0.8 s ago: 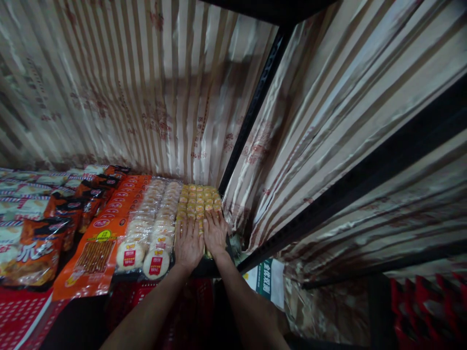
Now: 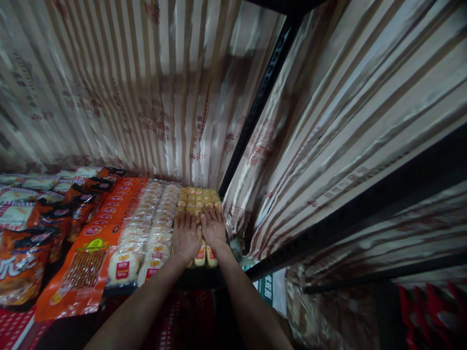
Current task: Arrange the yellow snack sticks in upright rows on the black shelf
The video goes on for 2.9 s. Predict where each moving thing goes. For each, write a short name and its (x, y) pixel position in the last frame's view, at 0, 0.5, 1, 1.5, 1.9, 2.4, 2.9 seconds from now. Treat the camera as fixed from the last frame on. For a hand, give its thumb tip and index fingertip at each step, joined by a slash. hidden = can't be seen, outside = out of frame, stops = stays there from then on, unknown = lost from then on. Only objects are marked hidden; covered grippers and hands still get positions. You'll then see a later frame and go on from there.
left hand: (200, 226)/(196, 215) (201, 216)/(202, 209) (204, 210)/(205, 201) (204, 207)/(202, 199) (201, 205)/(197, 196) (200, 209)/(198, 199) (198, 239)/(197, 223)
right hand: (204, 215)/(204, 207) (204, 208)/(204, 204) (206, 201)/(207, 197) (206, 199)/(209, 195) (205, 200)/(207, 195) (204, 203)/(205, 197) (201, 228)/(200, 219)

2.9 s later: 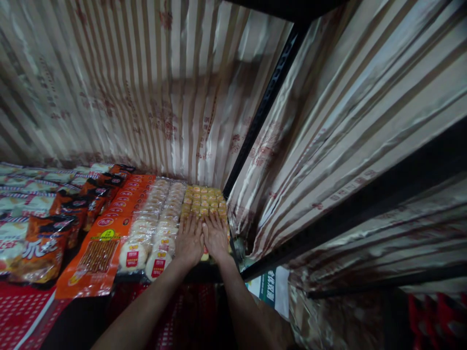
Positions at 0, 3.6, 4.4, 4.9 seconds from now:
yellow wrapped snack stick: hidden (174, 315) (179, 313) (177, 303)
left hand: (202, 234)/(201, 220) (163, 323)/(164, 326) (171, 330)/(172, 317) (172, 326)/(173, 317)

